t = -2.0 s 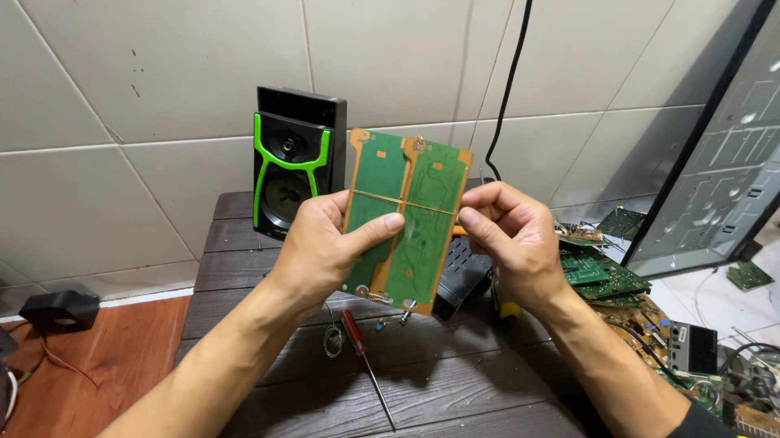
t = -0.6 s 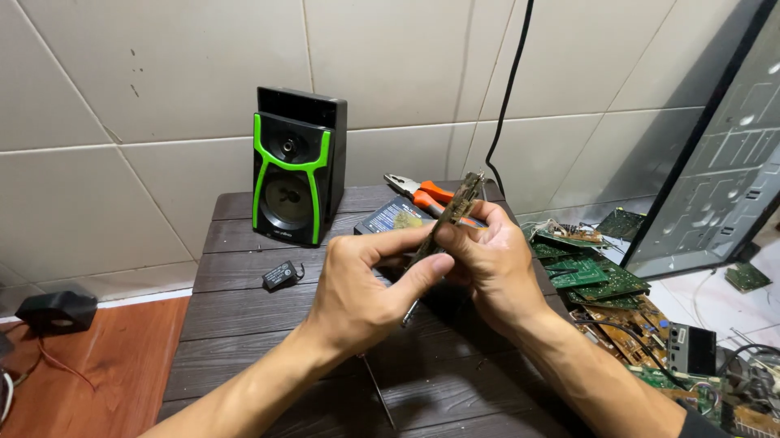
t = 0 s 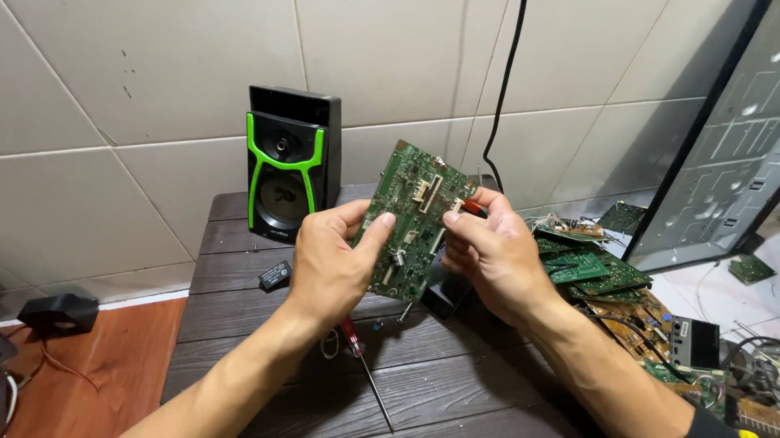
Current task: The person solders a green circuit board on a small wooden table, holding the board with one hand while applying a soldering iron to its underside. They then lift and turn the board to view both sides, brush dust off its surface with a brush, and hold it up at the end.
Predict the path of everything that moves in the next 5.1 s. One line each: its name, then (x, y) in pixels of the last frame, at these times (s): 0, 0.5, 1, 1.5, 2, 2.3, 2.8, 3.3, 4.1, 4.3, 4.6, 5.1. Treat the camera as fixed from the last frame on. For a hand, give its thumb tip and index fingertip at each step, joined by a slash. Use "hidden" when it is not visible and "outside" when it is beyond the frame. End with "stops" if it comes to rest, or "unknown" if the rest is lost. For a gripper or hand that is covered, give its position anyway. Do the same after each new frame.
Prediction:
green circuit board: (411, 221) (412, 230) (395, 224) (394, 221) (393, 221) (395, 224) (401, 233) (402, 234) (405, 240) (405, 242) (407, 244) (406, 254)
left hand: (389, 220)/(404, 208) (405, 227)/(408, 222) (383, 204)/(385, 211) (387, 200)/(388, 212) (385, 200)/(387, 213) (387, 203)/(389, 215) (394, 211)/(395, 222) (393, 215)/(396, 224) (399, 223)/(400, 230) (400, 226)/(401, 232) (400, 227)/(402, 234) (405, 235)/(405, 242)
right hand: (446, 211)/(459, 191) (439, 216)/(443, 196) (460, 203)/(456, 183) (411, 260)/(436, 240) (428, 237)/(433, 233) (430, 243)/(416, 235) (423, 252)/(412, 243) (426, 263)/(415, 255) (433, 258)/(425, 255) (422, 269)/(421, 267) (422, 264)/(426, 259) (426, 279)/(428, 279)

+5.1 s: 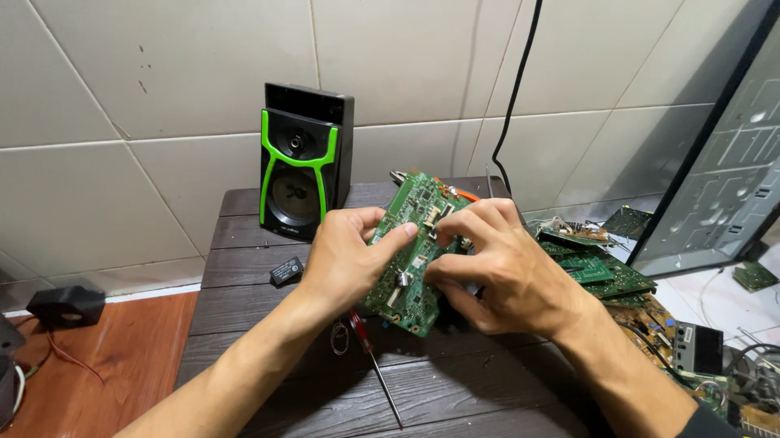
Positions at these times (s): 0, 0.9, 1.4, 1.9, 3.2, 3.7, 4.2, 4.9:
green circuit board: (418, 249) (421, 228) (418, 227) (417, 228) (404, 215) (407, 215) (404, 217) (398, 216)
left hand: (418, 231)/(417, 238) (411, 208)/(413, 219) (409, 207)/(411, 213) (412, 207)/(412, 219) (388, 190)/(394, 198) (390, 191)/(396, 197) (436, 226)/(399, 214) (426, 227)/(389, 210)
right hand: (438, 275)/(440, 275) (460, 220)/(458, 218) (457, 221)/(457, 216) (453, 226)/(455, 221) (437, 237)/(427, 234) (440, 238)/(432, 237) (445, 238)/(436, 239) (443, 243)/(436, 242)

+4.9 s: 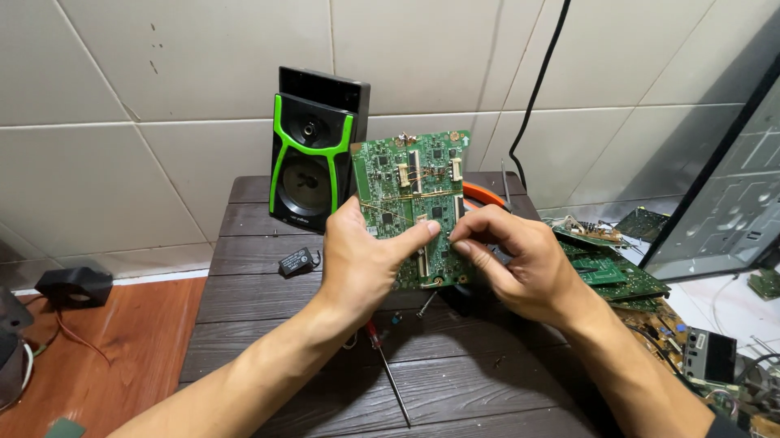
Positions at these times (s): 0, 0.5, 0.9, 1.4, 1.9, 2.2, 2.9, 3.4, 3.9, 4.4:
green circuit board: (413, 211) (409, 209) (410, 210) (413, 215) (410, 215) (410, 215) (412, 219) (413, 221) (412, 219) (418, 228)
left hand: (442, 222)/(404, 204) (428, 227)/(399, 190) (427, 228)/(399, 189) (426, 230)/(411, 204) (428, 235)/(408, 203) (434, 237)/(398, 192) (433, 241)/(403, 195) (440, 244)/(404, 197) (432, 242)/(401, 195) (433, 248)/(415, 215)
right hand: (458, 241)/(451, 239) (461, 239)/(453, 237) (443, 251)/(441, 239) (454, 236)/(445, 234) (456, 236)/(447, 233) (453, 238)/(446, 238) (454, 244)/(444, 242) (462, 242)/(446, 245) (460, 242)/(445, 234) (754, 273)/(746, 252)

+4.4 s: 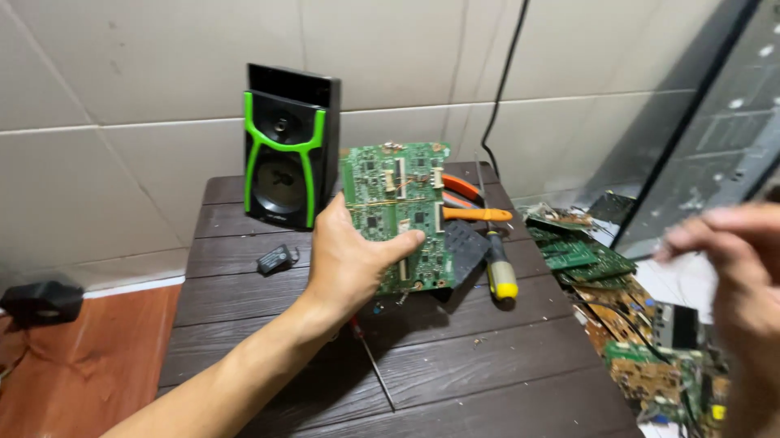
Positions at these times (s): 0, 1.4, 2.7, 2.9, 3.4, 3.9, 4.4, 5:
green circuit board: (397, 218) (379, 197) (393, 227) (390, 224) (391, 225) (390, 233) (396, 241) (407, 251)
orange-handled soldering iron: hidden hidden (611, 274) (584, 252) (553, 297) (549, 285) (547, 287) (545, 296)
left hand: (413, 237)/(394, 205) (417, 220)/(373, 195) (403, 249)/(386, 217) (399, 245)/(380, 212) (397, 246)/(380, 213) (392, 256)/(381, 229) (393, 264)/(386, 233) (401, 276)/(396, 245)
right hand: (719, 244)/(711, 224) (629, 414)/(618, 422) (620, 260)/(602, 264) (592, 243)/(591, 248) (540, 303)/(575, 280) (545, 301)/(570, 290) (559, 303)/(559, 295) (556, 312)/(557, 300)

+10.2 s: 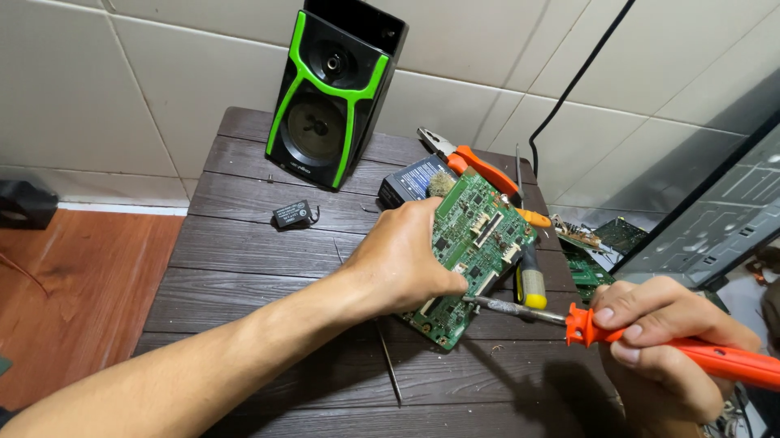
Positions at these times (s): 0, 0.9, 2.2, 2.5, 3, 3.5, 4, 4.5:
right hand: (637, 359)/(636, 342) (630, 359)/(636, 348) (631, 358)/(639, 347) (626, 361)/(637, 349) (628, 362)/(634, 353) (623, 358)/(632, 348) (626, 361)/(635, 352) (617, 362)/(624, 351)

